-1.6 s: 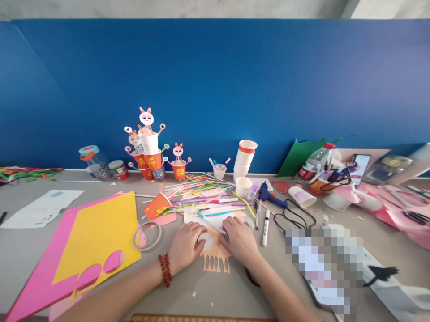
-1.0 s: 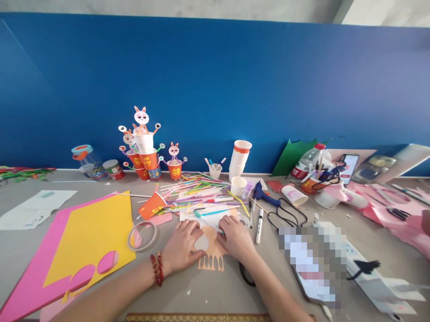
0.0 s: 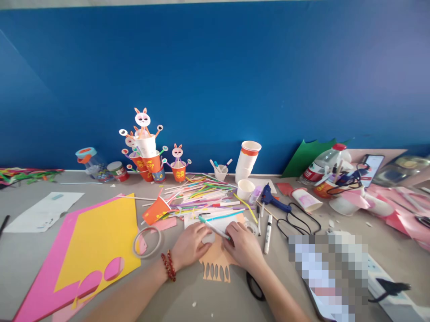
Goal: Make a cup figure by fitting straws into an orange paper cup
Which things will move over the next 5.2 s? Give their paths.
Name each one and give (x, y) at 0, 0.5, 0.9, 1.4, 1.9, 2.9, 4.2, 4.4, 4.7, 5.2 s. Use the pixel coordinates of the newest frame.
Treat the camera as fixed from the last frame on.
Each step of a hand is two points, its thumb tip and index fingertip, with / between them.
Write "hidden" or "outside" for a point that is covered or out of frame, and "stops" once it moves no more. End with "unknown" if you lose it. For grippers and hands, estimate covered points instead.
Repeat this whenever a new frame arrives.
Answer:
black-handled scissors: (254, 286) (254, 286) (254, 286) (254, 286) (254, 286) (254, 286) (256, 254) (228, 243) (213, 252) (214, 252)
light pink paper strip: (165, 224) (165, 224) (165, 224) (165, 224) (178, 226) (212, 234) (197, 216) (200, 213) (199, 213) (203, 215)
white paper circle: (208, 238) (210, 242) (212, 246) (209, 248) (209, 249) hidden (206, 245) stops
left hand: (211, 243)/(213, 235) (214, 254)/(217, 245) (217, 267)/(222, 246) (198, 256)/(204, 237) (171, 226)/(174, 220) (203, 245)/(207, 238) (201, 223)/(200, 228) (203, 218)/(203, 221) (202, 222)/(202, 224) (205, 226)/(205, 228)
right hand: (229, 236)/(228, 238) (229, 237)/(228, 239) (228, 237)/(228, 240) (216, 251)/(213, 244) (214, 252)/(212, 248) (214, 242)/(220, 251) (260, 267)/(259, 271) (231, 260)/(227, 258) (216, 273)/(217, 271) (216, 269)/(216, 272)

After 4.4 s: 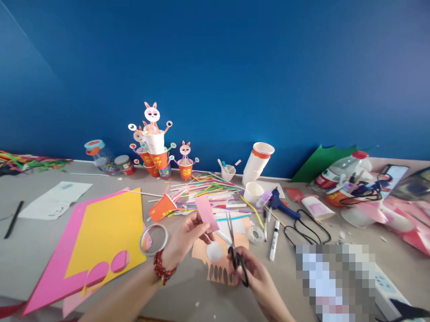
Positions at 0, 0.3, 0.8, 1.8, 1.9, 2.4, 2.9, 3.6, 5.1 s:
black-handled scissors: (234, 250) (220, 256) (222, 256) (222, 255) (222, 255) (222, 254) (245, 249) (254, 240) (217, 249)
light pink paper strip: (207, 216) (206, 216) (210, 219) (211, 218) (211, 218) (209, 218) (206, 218) (228, 233) (211, 222)
left hand: (211, 223)/(211, 225) (210, 226)/(209, 227) (213, 230)/(212, 232) (213, 229)/(212, 232) (213, 229)/(211, 232) (214, 228)/(213, 231) (209, 230)/(209, 232) (221, 242)/(218, 249) (205, 227)/(202, 233)
right hand: (238, 268)/(233, 264) (223, 281)/(222, 276) (223, 277)/(221, 277) (219, 269)/(222, 276) (219, 269)/(224, 276) (217, 266)/(225, 276) (238, 268)/(237, 262) (231, 240)/(236, 239) (212, 257)/(224, 261)

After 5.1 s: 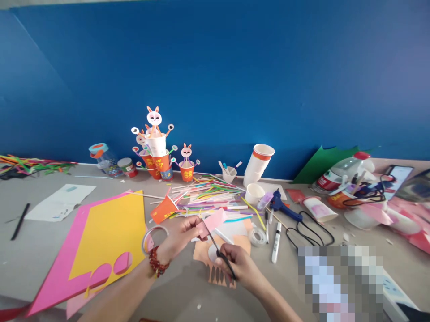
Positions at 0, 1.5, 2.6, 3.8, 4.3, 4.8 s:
black-handled scissors: (218, 249) (221, 240) (231, 230) (232, 231) (233, 230) (236, 230)
light pink paper strip: (212, 223) (203, 205) stops
left hand: (206, 228)/(203, 234) (214, 249)/(213, 258) (217, 231)/(218, 243) (217, 232)/(218, 244) (217, 233)/(217, 245) (219, 234)/(220, 240)
right hand: (214, 258)/(226, 263) (217, 243)/(222, 239) (217, 236)/(225, 232) stops

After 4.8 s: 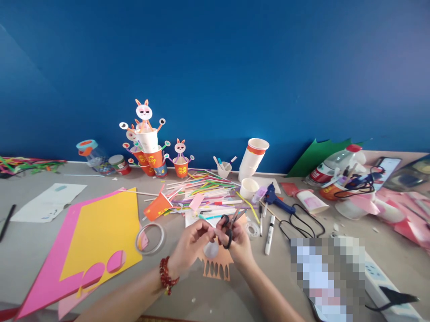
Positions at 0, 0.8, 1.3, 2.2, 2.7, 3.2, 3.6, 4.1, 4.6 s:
black-handled scissors: (230, 225) (212, 232) stops
small pink paper piece: (215, 232) (201, 213) (201, 213) (200, 213) (200, 213) (199, 213) (198, 214) stops
left hand: (213, 230)/(214, 235) (203, 214)/(204, 219) (202, 214)/(203, 219) (200, 213)/(200, 219) (199, 213)/(200, 219) (199, 214)/(199, 219) (198, 214)/(198, 218) stops
right hand: (213, 231)/(220, 226) (208, 243)/(214, 246) (209, 244)/(216, 247) (207, 244)/(216, 247) (207, 245)/(216, 248) (207, 246)/(218, 249) (208, 247)/(219, 250) (207, 246)/(220, 250) (207, 246)/(222, 251)

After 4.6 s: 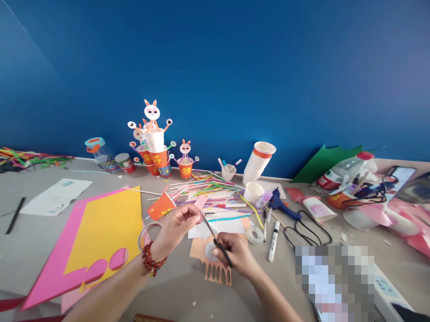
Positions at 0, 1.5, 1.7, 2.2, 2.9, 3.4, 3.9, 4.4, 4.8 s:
right hand: (210, 249)/(225, 255) (210, 251)/(229, 252) (210, 251)/(228, 253) (209, 248)/(227, 252) (208, 251)/(224, 254) (209, 254)/(221, 254) (212, 253)/(218, 254) stops

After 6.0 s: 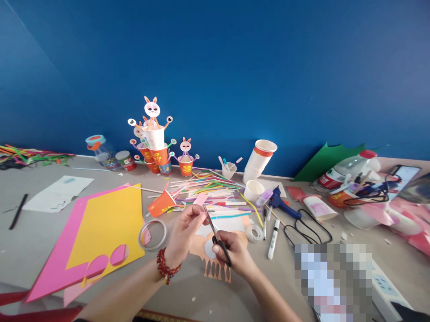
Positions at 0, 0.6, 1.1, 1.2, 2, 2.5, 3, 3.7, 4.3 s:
black-handled scissors: (215, 233) (215, 234) (215, 235) (215, 235) (226, 229) (234, 226) (225, 227) (217, 232) (216, 233)
small pink paper piece: (205, 216) (204, 215) (203, 215) (202, 216) (215, 236) (219, 235) (212, 226) (209, 222) (208, 221)
left hand: (205, 213)/(204, 218) (204, 213)/(203, 217) (202, 215)/(201, 219) (201, 216)/(200, 219) (214, 235)/(213, 240) (219, 235)/(219, 239) (212, 223)/(211, 229) (209, 219)/(209, 226) (209, 219)/(208, 225)
right hand: (212, 247)/(219, 250) (212, 247)/(221, 251) (210, 248)/(225, 253) (210, 248)/(225, 252) (212, 241)/(218, 239) (220, 234)/(221, 237) (215, 237)/(220, 242) (211, 246)/(219, 247) (210, 248)/(221, 249)

